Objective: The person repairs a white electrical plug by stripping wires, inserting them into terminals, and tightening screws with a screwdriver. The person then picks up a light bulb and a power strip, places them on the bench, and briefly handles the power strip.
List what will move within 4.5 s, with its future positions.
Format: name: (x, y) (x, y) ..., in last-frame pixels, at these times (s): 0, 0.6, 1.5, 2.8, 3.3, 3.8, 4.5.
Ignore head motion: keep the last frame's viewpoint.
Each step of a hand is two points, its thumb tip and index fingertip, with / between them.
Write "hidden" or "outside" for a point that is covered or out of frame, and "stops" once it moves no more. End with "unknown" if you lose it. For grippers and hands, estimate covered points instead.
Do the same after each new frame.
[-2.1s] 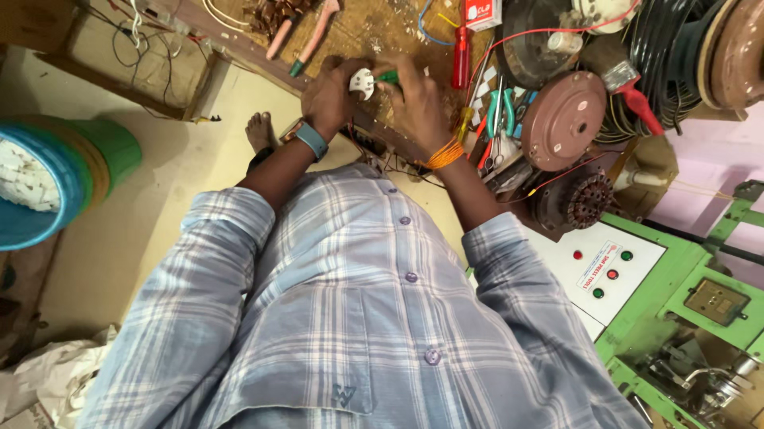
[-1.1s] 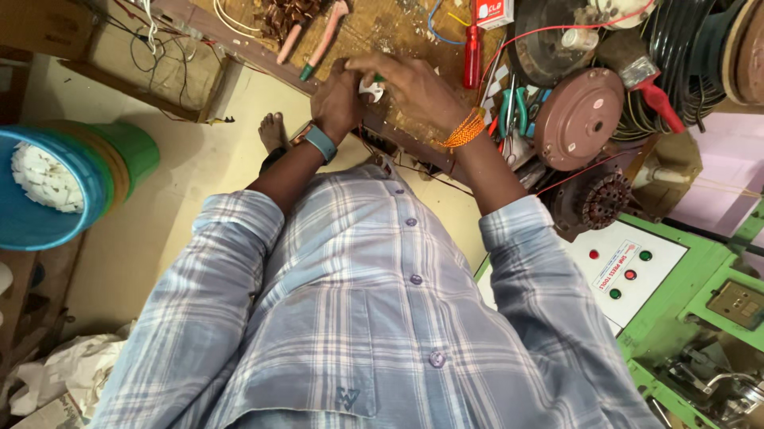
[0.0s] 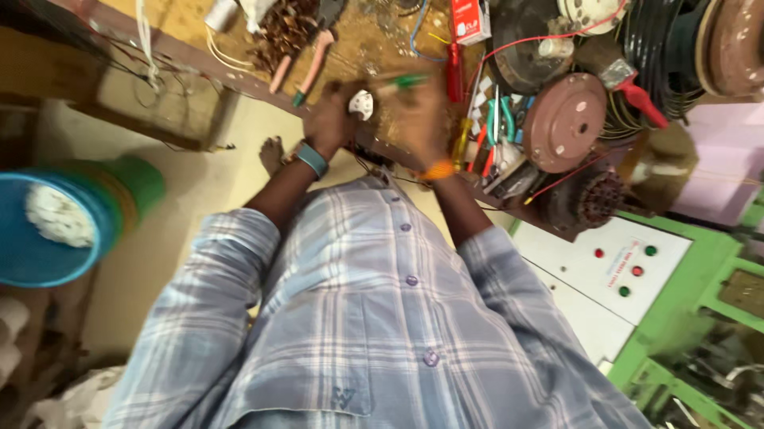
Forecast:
white plug with red wire: (361, 105) (360, 112) (364, 205) outside (49, 211) outside (242, 167)
green screwdriver: (403, 82) (387, 49) (387, 49) (387, 49) (387, 49) (387, 49) hidden
left hand: (359, 115)/(359, 85) (367, 107)/(360, 85) (365, 225)/(360, 191) outside (66, 183)/(62, 150) outside outside
right hand: (383, 81)/(398, 52) (412, 127)/(404, 116) (372, 221)/(356, 226) (302, 229)/(309, 212) (21, 251)/outside (152, 22)/outside (222, 173)/(257, 152)

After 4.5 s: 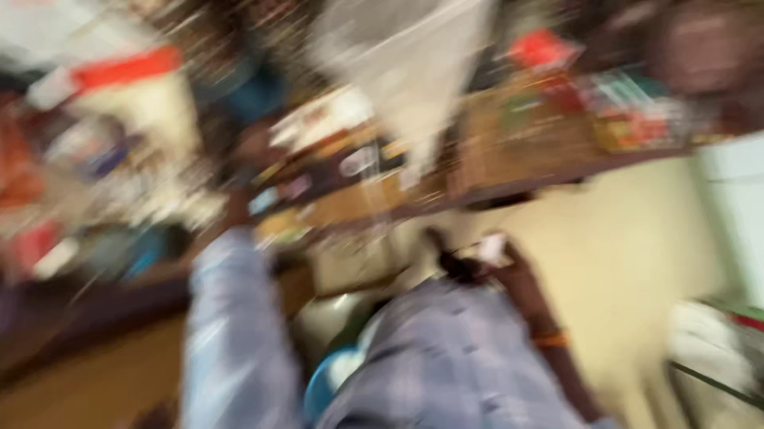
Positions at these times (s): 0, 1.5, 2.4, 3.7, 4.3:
white plug with red wire: (492, 249) (288, 106) (296, 101) hidden (271, 110)
left hand: (293, 137)/(279, 98) (320, 303)/(318, 294) (326, 353)/(322, 331) (329, 333)/(326, 328) outside
right hand: (485, 261)/(491, 233) (256, 140)/(249, 104) (265, 135)/(271, 119) (271, 189)/(261, 187) (311, 215)/(305, 229)

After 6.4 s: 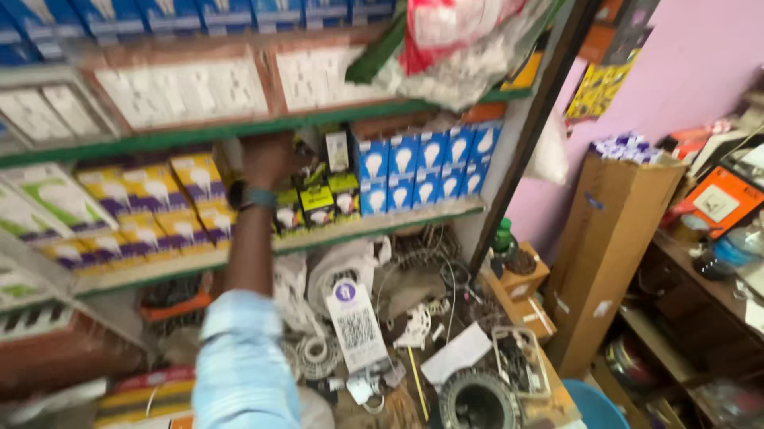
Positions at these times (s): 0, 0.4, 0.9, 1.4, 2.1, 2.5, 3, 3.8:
black and lime bulb box: (303, 153) outside outside outside outside outside outside outside
left hand: (317, 164)/(300, 126) outside/(446, 392) outside outside outside outside outside outside

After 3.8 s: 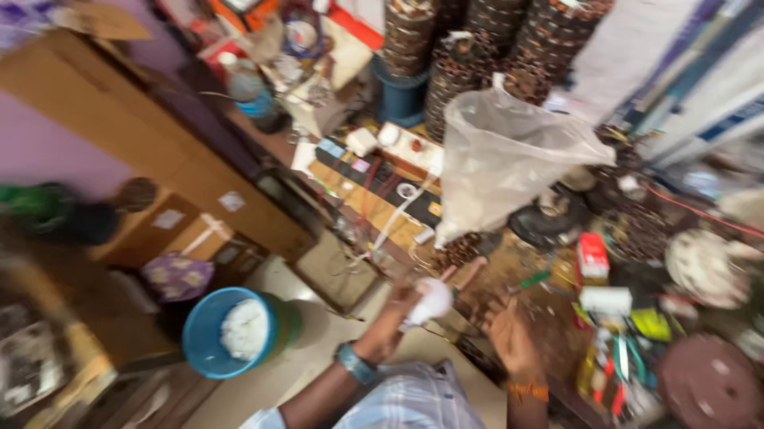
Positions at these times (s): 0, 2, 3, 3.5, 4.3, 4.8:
white light bulb: (430, 300) outside (573, 333) (583, 326) (623, 370) (561, 380)
cream and orange bulb holder with blue wire: hidden (448, 273) (558, 349) (553, 348) (513, 299) (490, 309)
left hand: (420, 290)/(416, 266) (434, 169)/(414, 66) (541, 364)/(565, 345) (500, 294)/(510, 288) (519, 324)/(522, 278) (494, 322)/(493, 296)
right hand: (521, 304)/(496, 282) outside (601, 342)/(571, 322) (611, 336)/(592, 323) (645, 383)/(649, 376) (590, 395)/(571, 373)

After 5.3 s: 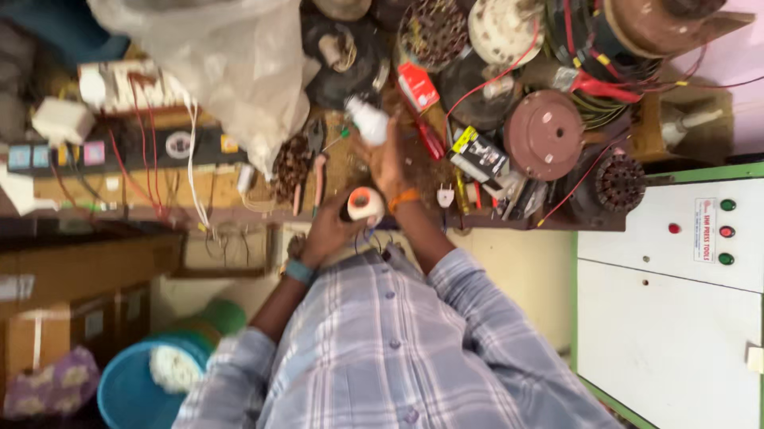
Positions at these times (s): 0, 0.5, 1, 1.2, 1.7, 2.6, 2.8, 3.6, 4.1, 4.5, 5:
white light bulb: (369, 122) (407, 175) (397, 174) (384, 168) (385, 161) (390, 160) (391, 161) (367, 181) stops
cream and orange bulb holder with blue wire: (364, 205) (380, 180) (386, 178) (375, 171) (378, 170) (380, 169) (380, 170) hidden hidden hidden hidden
white two-pin plug with blue wire: (445, 197) (445, 197) (445, 197) (445, 197) (445, 197) (445, 197) (445, 197) (443, 201) (479, 210) (535, 174) (500, 159)
left hand: (379, 218)/(369, 188) (397, 192)/(382, 151) (393, 191)/(380, 153) (383, 183)/(371, 146) (383, 186)/(374, 144) (384, 186)/(375, 147) (384, 186)/(374, 146) (348, 186)/(322, 154) (367, 209)/(378, 206) (678, 42)/(639, 69) unknown
right hand: (396, 108)/(370, 100) (397, 189)/(407, 157) (401, 178)/(384, 157) (385, 187)/(369, 154) (382, 178)/(372, 143) (379, 177)/(373, 127) (383, 182)/(377, 137) (433, 205)/(454, 182) (486, 222)/(490, 206) (544, 182)/(543, 173) (500, 160)/(495, 140)

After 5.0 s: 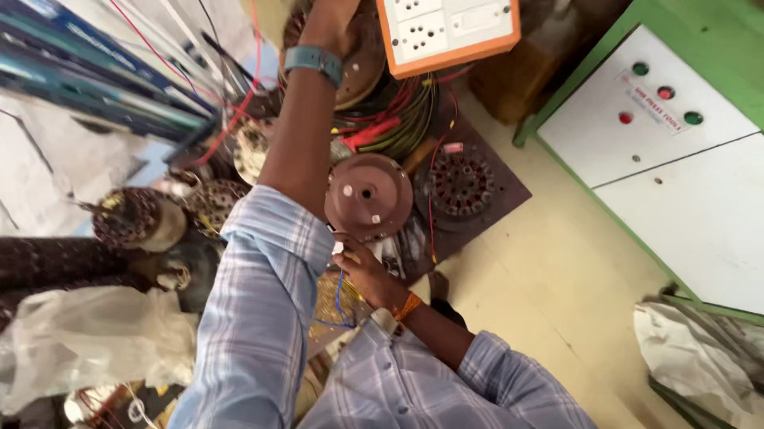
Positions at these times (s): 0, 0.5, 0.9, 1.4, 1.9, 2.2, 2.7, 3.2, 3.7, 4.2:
white light bulb: (277, 329) (277, 329) (277, 329) (277, 329) (277, 329) (289, 324) (277, 360) (267, 370) (256, 379) (256, 379)
white two-pin plug with blue wire: (338, 248) (384, 263) (344, 271) (300, 257) (281, 270) (285, 276) (310, 297) (301, 297) (321, 312) (331, 320)
orange and white power strip box: (361, 73) (347, 185) (240, 294) (176, 365) outside outside outside outside outside (117, 402)
right hand: (335, 252)/(328, 233) (404, 266)/(390, 262) (370, 259)/(356, 261) (323, 240)/(317, 238) (301, 249)/(297, 249) (307, 253)/(301, 253) (329, 279)/(323, 280) (321, 289)/(320, 272) (340, 305)/(339, 290) (349, 316)/(350, 301)

